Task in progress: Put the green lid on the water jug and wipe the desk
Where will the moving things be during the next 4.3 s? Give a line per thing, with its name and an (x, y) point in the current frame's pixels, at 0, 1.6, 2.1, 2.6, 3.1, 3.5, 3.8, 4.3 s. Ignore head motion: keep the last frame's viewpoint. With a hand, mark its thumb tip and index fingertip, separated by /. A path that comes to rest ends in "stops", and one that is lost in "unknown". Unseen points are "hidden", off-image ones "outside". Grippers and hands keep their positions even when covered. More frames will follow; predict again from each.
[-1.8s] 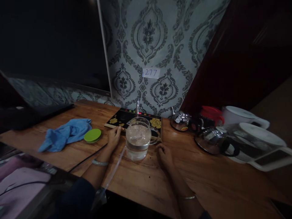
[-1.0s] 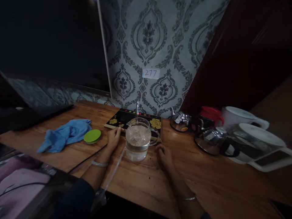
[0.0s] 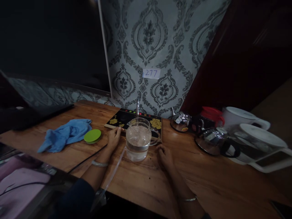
left hand: (120, 127)/(124, 131) (128, 113)/(129, 113) (129, 113)/(129, 114) (128, 113)/(129, 114) (128, 111)/(130, 108) (119, 119)/(120, 120) (116, 137)/(117, 138) unknown

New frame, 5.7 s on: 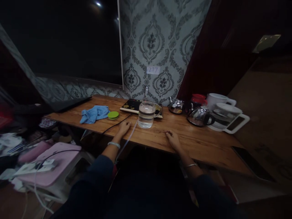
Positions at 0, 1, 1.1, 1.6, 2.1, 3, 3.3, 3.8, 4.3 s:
blue cloth: (95, 113) (95, 112) (95, 113) (92, 107) (132, 127) (120, 113) (100, 100) (98, 108) (98, 108)
left hand: (130, 123)/(130, 126) (102, 116)/(96, 111) (100, 116)/(97, 112) (88, 112)/(83, 108) (134, 133)/(134, 123) (114, 113)/(111, 111) (94, 100)/(89, 97) (118, 118)/(113, 112) (118, 113)/(114, 110)

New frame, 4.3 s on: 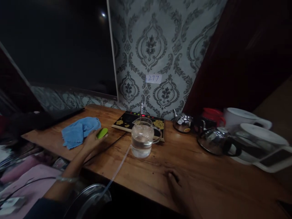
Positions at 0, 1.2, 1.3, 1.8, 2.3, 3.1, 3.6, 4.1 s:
round green lid: (102, 133) (125, 131) (125, 131) (129, 137) (148, 124) (164, 150) (162, 151) (165, 154)
clear glass water jug: (142, 139) (143, 142) (143, 142) (152, 153) (152, 155) stops
left hand: (107, 134)/(104, 129) (123, 129)/(126, 122) (124, 130)/(126, 122) (127, 134)/(131, 127) (153, 126)/(151, 115) (154, 129)/(178, 148) (151, 133)/(173, 150) (156, 134)/(169, 140)
right hand: (170, 172)/(165, 173) (160, 132)/(158, 135) (161, 133)/(158, 135) (171, 141)/(166, 140) (180, 149)/(175, 149) (190, 144)/(166, 128) (172, 141)/(159, 132) (172, 153)/(167, 135)

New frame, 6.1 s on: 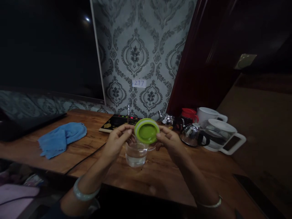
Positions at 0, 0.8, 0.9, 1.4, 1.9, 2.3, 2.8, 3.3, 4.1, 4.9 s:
round green lid: (147, 131) (138, 126) stops
clear glass water jug: (136, 151) (136, 151) (136, 151) (136, 151) (136, 151) (136, 151) (136, 151) (136, 151) (139, 145) (138, 146)
left hand: (133, 130)/(134, 130) (131, 130)/(131, 124) (132, 130)/(132, 124) (133, 128)/(133, 120) (135, 124)/(137, 121) (136, 127)/(138, 121) (135, 131)/(136, 122) (135, 127)/(135, 121) (137, 145)/(131, 131) unknown
right hand: (156, 134)/(152, 129) (148, 132)/(141, 123) (148, 132)/(140, 123) (147, 128)/(142, 120) (145, 125)/(139, 124) (145, 127)/(140, 125) (144, 130)/(138, 130) (144, 129)/(137, 124) (154, 140)/(152, 141) (143, 159)/(142, 140)

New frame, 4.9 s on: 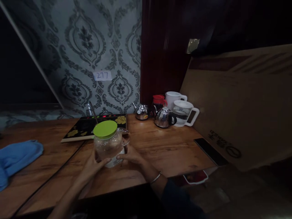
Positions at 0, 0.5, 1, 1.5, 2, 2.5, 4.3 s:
round green lid: (105, 129) (118, 124) (143, 117) (148, 106) (150, 103) stops
clear glass water jug: (109, 148) (120, 144) (142, 133) (147, 120) (149, 116) stops
right hand: (117, 159)/(115, 139) (129, 155)/(125, 137) (147, 143)/(143, 134) (150, 131)/(151, 123) (149, 133)/(153, 122) unknown

